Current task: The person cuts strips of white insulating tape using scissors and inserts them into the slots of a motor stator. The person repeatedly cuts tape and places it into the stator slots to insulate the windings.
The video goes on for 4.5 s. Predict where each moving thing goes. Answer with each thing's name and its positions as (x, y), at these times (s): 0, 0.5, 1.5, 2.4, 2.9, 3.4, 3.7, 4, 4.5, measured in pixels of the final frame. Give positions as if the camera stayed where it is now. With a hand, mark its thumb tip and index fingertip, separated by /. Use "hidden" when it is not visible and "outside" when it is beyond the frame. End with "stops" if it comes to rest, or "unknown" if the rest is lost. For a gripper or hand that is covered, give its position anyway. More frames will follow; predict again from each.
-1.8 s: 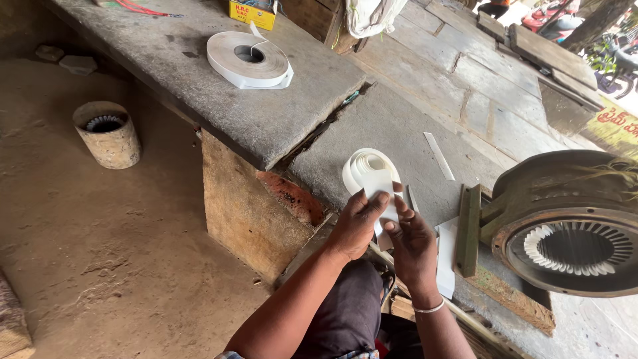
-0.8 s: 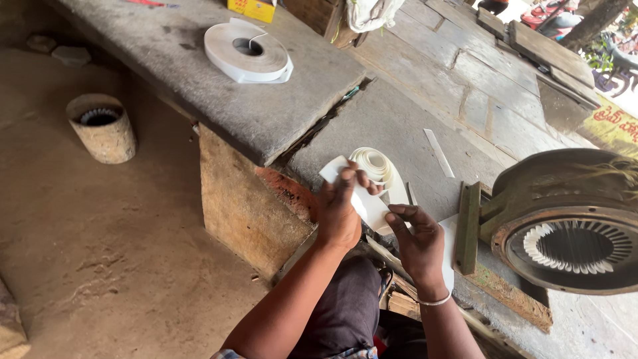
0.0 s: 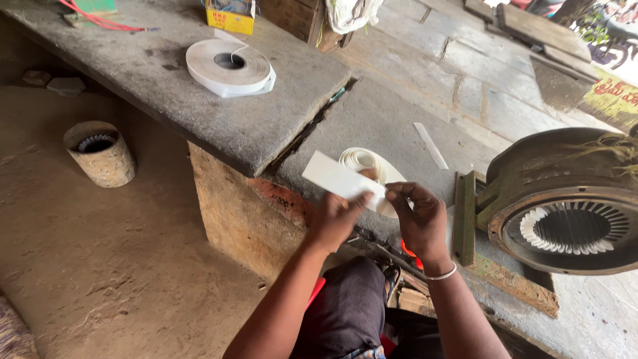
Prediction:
red-handled scissors: (409, 246) (410, 227) (353, 231) (365, 239) (417, 255) (410, 219) stops
white template strip: (344, 182) (309, 181) (309, 184) (303, 185) (339, 168) (421, 215) (398, 189) (396, 183) (386, 177)
cut white tape strip: hidden hidden hidden (305, 185) (343, 168) (420, 223) (453, 297) (490, 265) (445, 259)
left hand: (373, 195)/(376, 176) (349, 184)/(345, 167) (346, 183)/(340, 167) (347, 182)/(340, 168) (366, 181)/(363, 176) (422, 245)/(424, 233) (404, 221)/(403, 210) (408, 213)/(405, 198) (399, 206)/(396, 192)
right hand: (388, 195)/(385, 188) (407, 249)/(418, 230) (352, 260)/(339, 258) (358, 264)/(350, 259) (425, 274)/(434, 268) (424, 274)/(432, 255) (459, 302)/(462, 291) (502, 299)/(505, 303) (460, 302)/(455, 280)

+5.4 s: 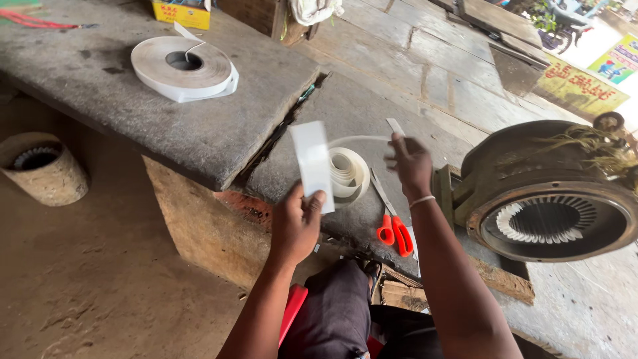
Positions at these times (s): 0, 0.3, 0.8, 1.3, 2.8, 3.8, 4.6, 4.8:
red-handled scissors: (389, 214) (389, 214) (389, 214) (389, 214) (389, 214) (437, 213) (319, 224) (318, 225)
loose coil of white insulating tape: (342, 174) (342, 174) (331, 153) (326, 154) (329, 159) (340, 155) (336, 154) (334, 155)
white template strip: (313, 167) (343, 159) (307, 181) (304, 190) (290, 192) (252, 184) (262, 184) (261, 186)
thin white tape offcut: (359, 139) (325, 108) hidden hidden hidden hidden hidden hidden
left hand: (322, 194)/(322, 188) (340, 195)/(328, 171) (303, 173)/(314, 153) (309, 168)/(320, 162) (334, 203)/(335, 183) (291, 175)/(283, 158) (299, 178)/(291, 161) (296, 177)/(288, 161)
right hand: (395, 138)/(392, 143) (360, 174)/(363, 153) (324, 214)/(348, 173) (340, 202)/(341, 190) (347, 197)/(342, 190) (440, 237)/(445, 219) (325, 252)/(311, 250) (322, 252)/(310, 251)

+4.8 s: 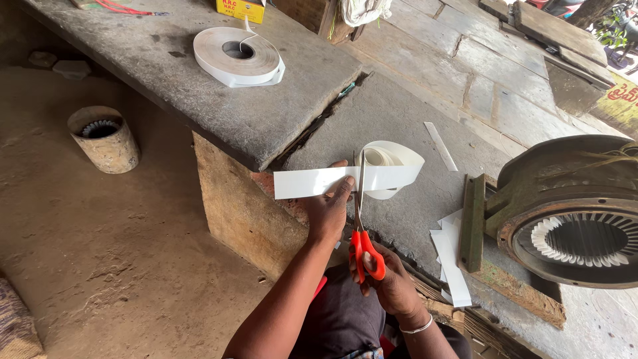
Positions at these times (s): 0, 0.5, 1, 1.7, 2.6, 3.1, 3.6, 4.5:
red-handled scissors: (360, 228) (358, 227) (394, 277) (415, 238) stops
loose coil of white insulating tape: (382, 166) (381, 165) (391, 168) (391, 168) (391, 168) (391, 168) (391, 168) (351, 163)
white template strip: (315, 182) (315, 183) (310, 180) (379, 192) (423, 220) (394, 200) (347, 184) (321, 163)
cut white tape strip: hidden hidden (312, 180) (385, 185) (465, 270) (462, 252) (448, 247) hidden
left hand: (350, 179)/(344, 163) (351, 182)/(344, 165) (347, 179)/(339, 165) (400, 213)/(400, 212) (423, 231)/(404, 184) (393, 206)/(373, 159) (347, 195)/(330, 152) (331, 172)/(324, 170)
right hand: (366, 253)/(352, 251) (361, 252)/(352, 250) (398, 313)/(392, 295) (439, 248)/(448, 220) (472, 297)/(472, 287) (459, 288)/(463, 280) (463, 277)/(461, 239) (345, 195)/(346, 183)

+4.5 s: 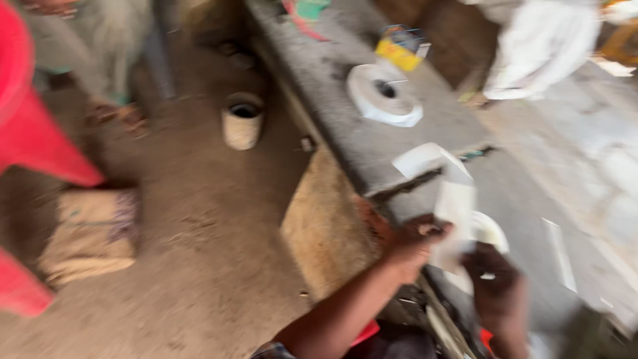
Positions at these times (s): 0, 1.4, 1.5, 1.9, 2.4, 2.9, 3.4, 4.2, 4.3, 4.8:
red-handled scissors: (485, 337) (485, 337) (485, 337) (485, 337) (485, 337) (485, 337) (532, 345) (447, 303) (448, 296) (449, 293)
loose coil of white insulating tape: (480, 237) (441, 210) (442, 207) (451, 224) (468, 222) (496, 266) (498, 259) (497, 254) stops
white template strip: (454, 219) (457, 220) (457, 222) (452, 246) (433, 217) (440, 244) (424, 237) stops
left hand: (460, 229)/(453, 227) (450, 210)/(475, 200) (453, 207)/(478, 208) (464, 235)/(480, 245) (429, 200)/(446, 201) (477, 274)/(483, 260) (461, 251)/(459, 233) stops
right hand: (462, 258)/(468, 249) (464, 254)/(498, 236) (466, 251)/(497, 231) (443, 225)/(455, 201) (470, 257)/(474, 249) (543, 311)/(544, 291) outside/(532, 353) (442, 335)/(426, 325) (443, 325)/(428, 314) (442, 321)/(430, 313)

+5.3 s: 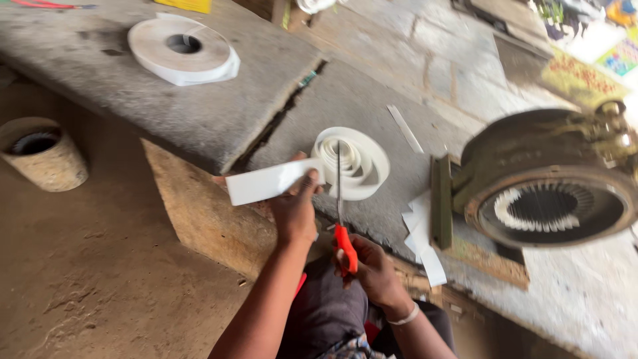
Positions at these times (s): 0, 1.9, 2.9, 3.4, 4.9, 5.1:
red-handled scissors: (341, 221) (389, 232) stops
loose coil of white insulating tape: (346, 162) (346, 162) (370, 168) (412, 181) (319, 184) (320, 179)
white template strip: (275, 182) (386, 206) (431, 272) (429, 229) (361, 251) (354, 248)
cut white tape strip: (277, 182) (426, 251) hidden hidden hidden hidden
left hand: (314, 171)/(303, 157) (382, 233)/(378, 212) (352, 114)/(350, 95) (372, 269)/(366, 240) (374, 216)/(385, 221) (349, 198)/(367, 197)
right hand: (342, 251)/(335, 243) (440, 279)/(440, 248) (443, 283)/(430, 268) (440, 219)/(443, 208) (381, 215)/(372, 199) (376, 231)/(376, 208)

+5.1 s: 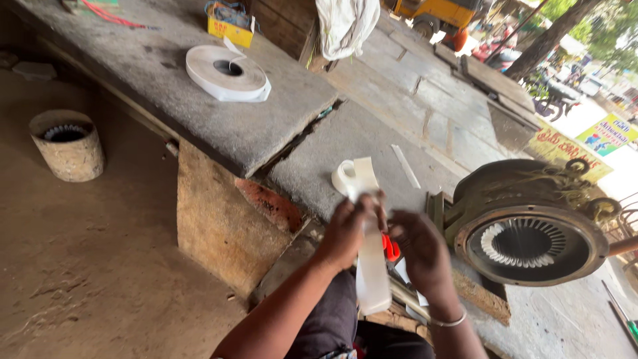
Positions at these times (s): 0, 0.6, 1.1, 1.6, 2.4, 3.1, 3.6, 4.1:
red-handled scissors: (390, 244) (396, 244) (401, 244) (477, 218) (349, 233) (352, 224) (389, 288) (424, 243)
loose coil of white insulating tape: (351, 177) (366, 188) (379, 192) (362, 177) (367, 179) (367, 178) (371, 194) (371, 194)
white template strip: (371, 244) (347, 201) (309, 174) (275, 171) (313, 186) (315, 187) (324, 178) (360, 189)
cut white tape strip: hidden hidden hidden hidden hidden hidden (328, 169) (369, 185)
left hand: (371, 199)/(386, 203) (383, 224)/(387, 212) (343, 200)/(342, 188) (316, 178)/(310, 165) (345, 187)/(339, 173) (346, 187)/(339, 175) (346, 191)/(333, 178) (378, 211)/(373, 201)
right hand: (391, 231)/(392, 212) (401, 227)/(400, 224) (398, 257)/(408, 243) (465, 228)/(461, 221) (350, 255)/(334, 262) (348, 248)/(337, 250) (403, 320)/(405, 316) (414, 266)/(415, 255)

